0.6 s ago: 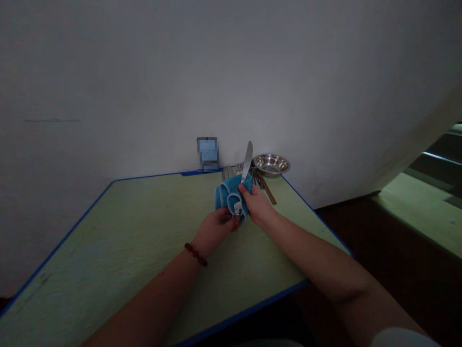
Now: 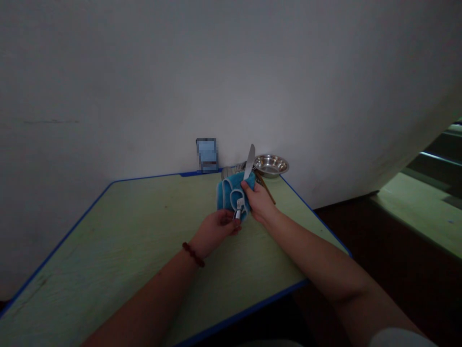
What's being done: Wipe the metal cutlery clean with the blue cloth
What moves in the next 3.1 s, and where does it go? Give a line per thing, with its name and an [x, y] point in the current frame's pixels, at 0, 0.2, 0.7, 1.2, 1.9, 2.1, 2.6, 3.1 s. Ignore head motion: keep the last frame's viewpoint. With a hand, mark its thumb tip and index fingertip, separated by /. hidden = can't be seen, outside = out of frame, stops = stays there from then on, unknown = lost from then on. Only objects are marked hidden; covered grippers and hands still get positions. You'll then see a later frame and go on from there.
blue cloth: [233, 195] [235, 193] [238, 190] [241, 187] [245, 185] [248, 184] [248, 183] [242, 186]
metal table knife: [244, 188] [245, 189] [246, 190] [248, 191] [250, 194] [250, 195] [250, 195] [247, 199]
left hand: [242, 221]/[238, 220] [242, 223]/[238, 222] [244, 227]/[238, 227] [246, 228]/[239, 227] [245, 231]/[238, 230] [245, 232]/[239, 230] [246, 232]/[242, 231] [244, 227]/[243, 225]
right hand: [241, 182]/[239, 184] [243, 180]/[241, 184] [245, 177]/[244, 182] [248, 175]/[247, 179] [252, 172]/[251, 175] [254, 171]/[253, 176] [254, 171]/[254, 176] [251, 173]/[250, 178]

